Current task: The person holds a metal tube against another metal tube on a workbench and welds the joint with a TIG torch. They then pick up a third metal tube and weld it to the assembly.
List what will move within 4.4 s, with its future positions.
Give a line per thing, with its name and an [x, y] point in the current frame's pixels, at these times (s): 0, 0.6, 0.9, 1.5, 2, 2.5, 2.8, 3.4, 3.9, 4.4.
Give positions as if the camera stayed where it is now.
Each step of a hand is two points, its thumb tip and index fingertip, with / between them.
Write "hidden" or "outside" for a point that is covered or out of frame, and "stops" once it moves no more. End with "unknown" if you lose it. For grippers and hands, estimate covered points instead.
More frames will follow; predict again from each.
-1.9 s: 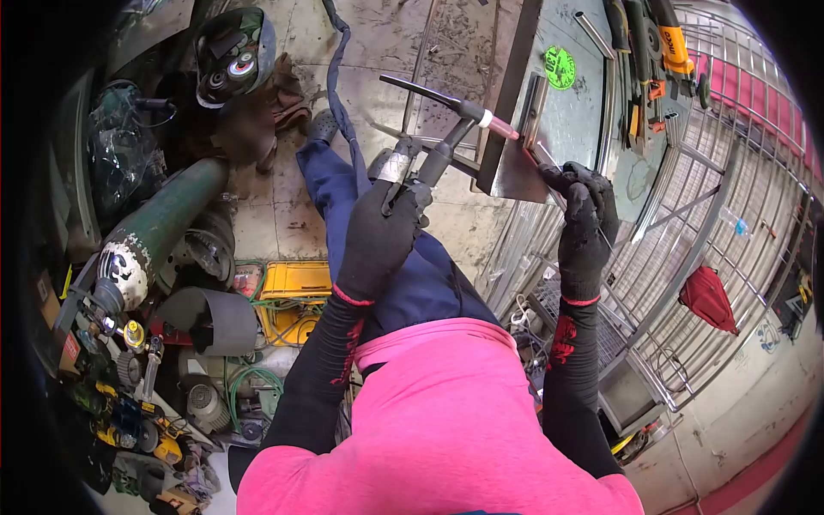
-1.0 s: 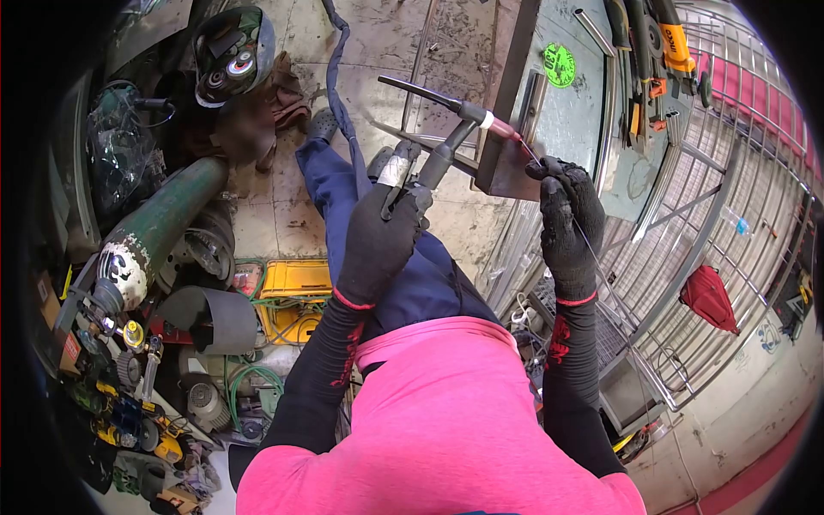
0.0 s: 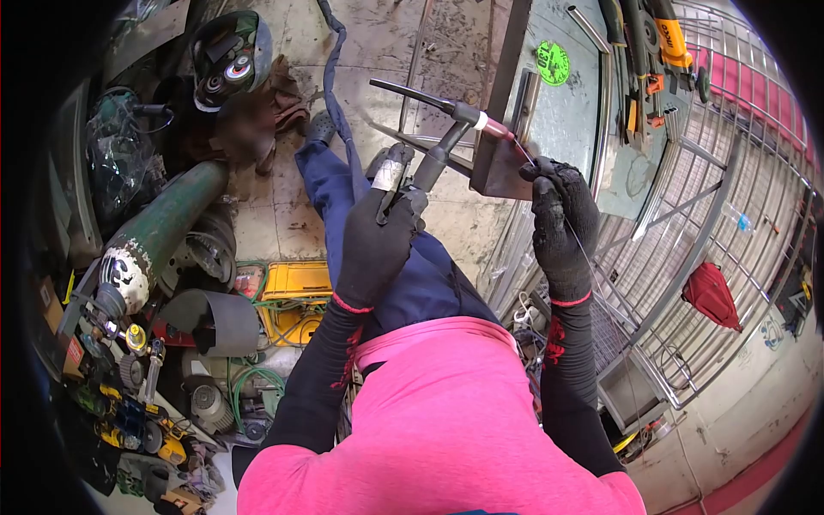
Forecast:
TIG welding torch with pink nozzle: [442, 149] [440, 148] [440, 148] [442, 148] [443, 147] [441, 148] [442, 146] [442, 146] [442, 147] [321, 149]
thin filler rod: [570, 227] [571, 227] [571, 227] [569, 226] [570, 225] [572, 226] [576, 157] [576, 155] [575, 158] hidden
left hand: [407, 202]/[412, 200] [411, 198]/[413, 191] [411, 197]/[412, 194] [409, 199]/[413, 190] [408, 199]/[410, 192] [413, 195]/[417, 197] [403, 198]/[409, 194] [409, 196]/[412, 192] [406, 201]/[413, 198] [311, 178]/[342, 160]
right hand: [542, 181]/[534, 170] [542, 180]/[533, 171] [541, 179]/[533, 170] [541, 180]/[535, 170] [541, 180]/[532, 171] [551, 181]/[544, 167] [595, 186]/[582, 165] [609, 193]/[589, 170] [614, 201]/[589, 172] [647, 242]/[637, 235]

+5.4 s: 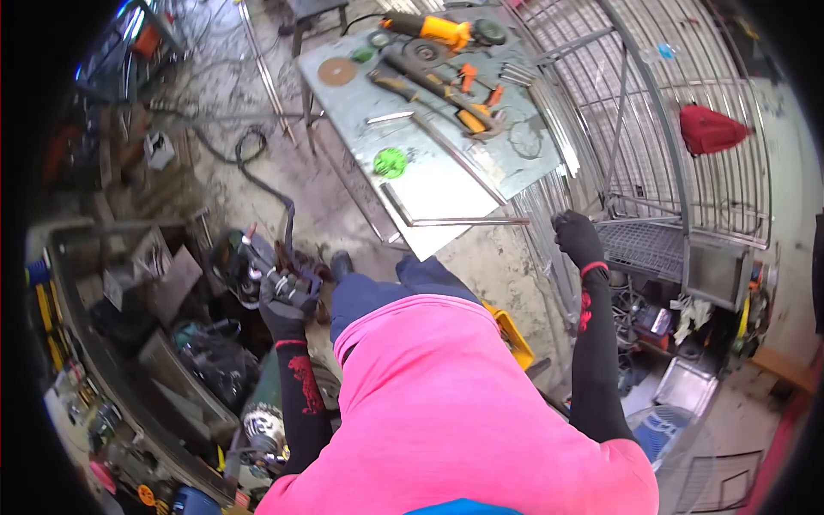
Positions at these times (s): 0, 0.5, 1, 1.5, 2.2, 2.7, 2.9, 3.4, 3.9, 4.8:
TIG welding torch with pink nozzle: [273, 274] [326, 270] [339, 280] [343, 275] [307, 243] [287, 249] [280, 257] [291, 257] [305, 244] [350, 262]
angled steel tube assembly: [444, 221] [444, 221] [444, 221] [444, 221] [444, 220] [432, 210] [462, 210] [507, 216] [441, 195] [392, 202]
left hand: [263, 280]/[281, 274] [319, 282]/[335, 273] [336, 291]/[351, 280] [344, 284]/[356, 279] [311, 255]/[322, 257] [286, 269]/[298, 266] [287, 277]/[293, 268] [289, 276]/[300, 271] [311, 271]/[320, 263] [375, 291]/[374, 284]
right hand: [556, 217]/[557, 226] [539, 177]/[541, 177] [556, 191]/[559, 194] [564, 176]/[565, 166] [517, 225]/[530, 217] [454, 222]/[454, 211] [463, 235]/[459, 225] [508, 240]/[492, 222] [449, 219]/[454, 207] [401, 261]/[382, 260]

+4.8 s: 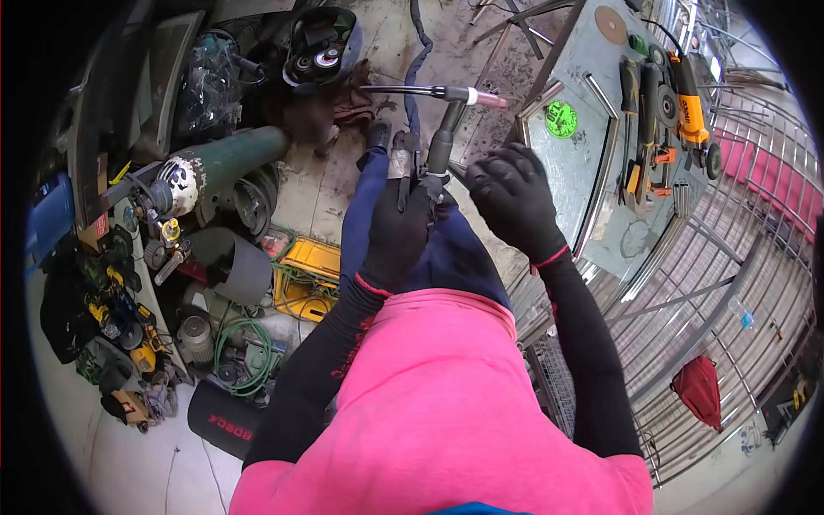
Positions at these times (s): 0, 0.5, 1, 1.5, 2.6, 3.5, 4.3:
TIG welding torch with pink nozzle: [444, 135] [457, 146] [461, 148] stops
left hand: [431, 184]/[434, 178] [453, 188]/[456, 177] [457, 196]/[448, 176] [459, 191]/[456, 178] [460, 190]/[460, 184] [462, 193]/[454, 173] [458, 193]/[461, 186]

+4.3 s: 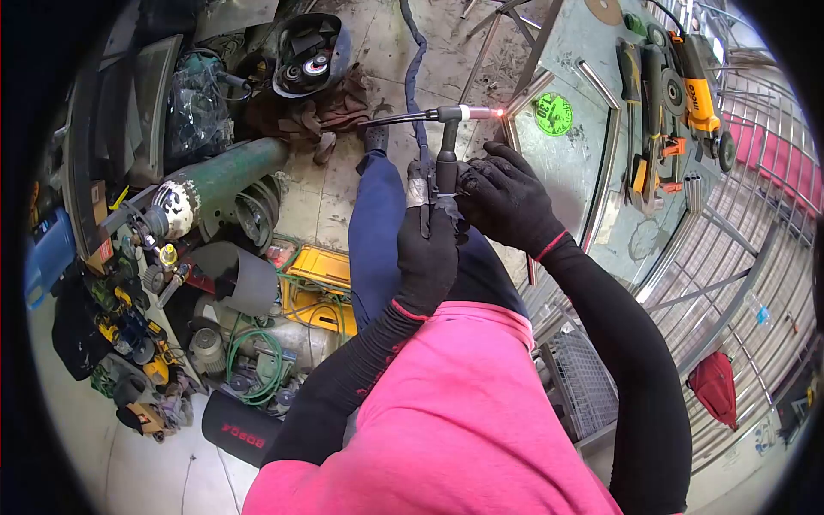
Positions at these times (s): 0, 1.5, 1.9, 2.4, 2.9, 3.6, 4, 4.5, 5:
left hand: [442, 206]/[447, 197] [444, 209]/[436, 189] [450, 207]/[438, 184] [447, 209]/[439, 189] [446, 209]/[437, 187] [450, 207]/[452, 208] [442, 213]/[429, 180] [441, 210]/[441, 201] [444, 202]/[442, 192]
right hand: [464, 200]/[465, 182] [470, 202]/[474, 186] [467, 204]/[473, 184] [467, 201]/[472, 186] [468, 202]/[473, 186] [471, 201]/[477, 189] stops

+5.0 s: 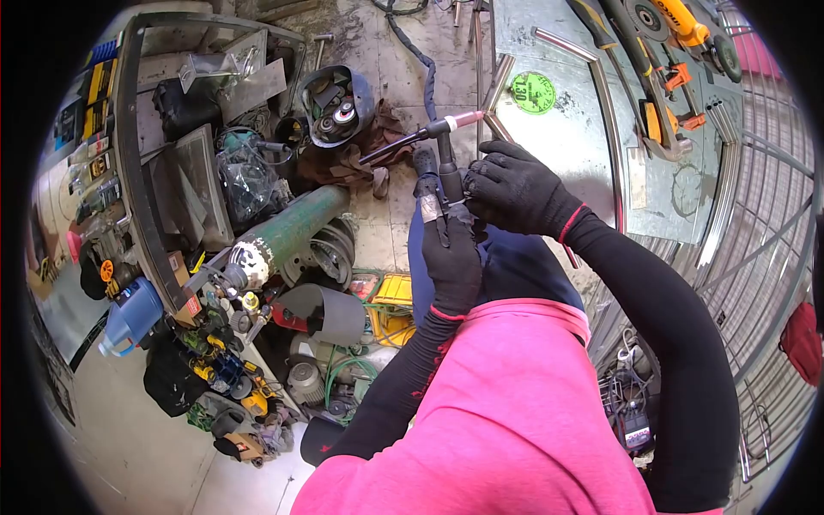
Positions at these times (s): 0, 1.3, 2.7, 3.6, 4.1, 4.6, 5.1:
TIG welding torch with pink nozzle: [448, 164] [447, 164] [447, 162] [395, 177] [436, 174] [323, 157] [329, 133]
angled steel tube assembly: [503, 135] [504, 134] [505, 134] [504, 133] [498, 132] [496, 132] [526, 155]
left hand: [456, 209]/[457, 201] [453, 207]/[457, 201] [454, 209]/[457, 210] [397, 197]/[420, 192] [431, 192]/[445, 188] [323, 174]/[341, 165] [326, 139]/[341, 145]
right hand: [477, 203]/[480, 192] [477, 204]/[477, 191] [475, 203]/[477, 188] [474, 202]/[472, 187] [470, 197]/[458, 179] [465, 200]/[461, 183] [531, 169]/[545, 161]

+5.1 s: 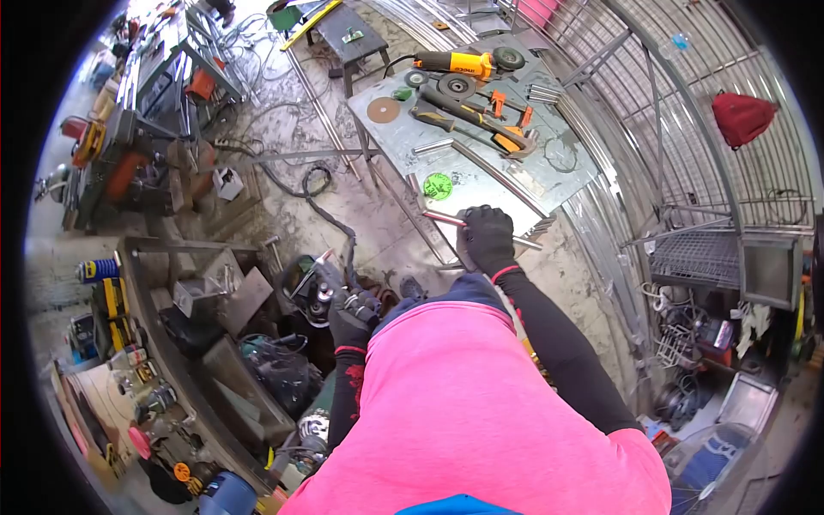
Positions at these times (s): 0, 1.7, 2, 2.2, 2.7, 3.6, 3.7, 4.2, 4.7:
TIG welding torch with pink nozzle: [339, 287] [334, 289] [329, 271] [368, 257] [431, 257] [424, 259] [424, 259] [426, 255] [428, 253]
angled steel tube assembly: [457, 221] [489, 213] [478, 220] [489, 239] [485, 261] stops
left hand: [339, 291]/[351, 291] [335, 293]/[346, 289] [348, 296]/[337, 283] [361, 297]/[360, 282] [412, 286]/[413, 287] [409, 283]/[407, 285] [409, 284]/[406, 284] [412, 277]/[412, 287] [415, 277]/[413, 287]
right hand: [465, 226]/[469, 216] [513, 205]/[507, 174] [497, 235]/[500, 217] [497, 256]/[501, 247] [490, 271]/[494, 262] stops

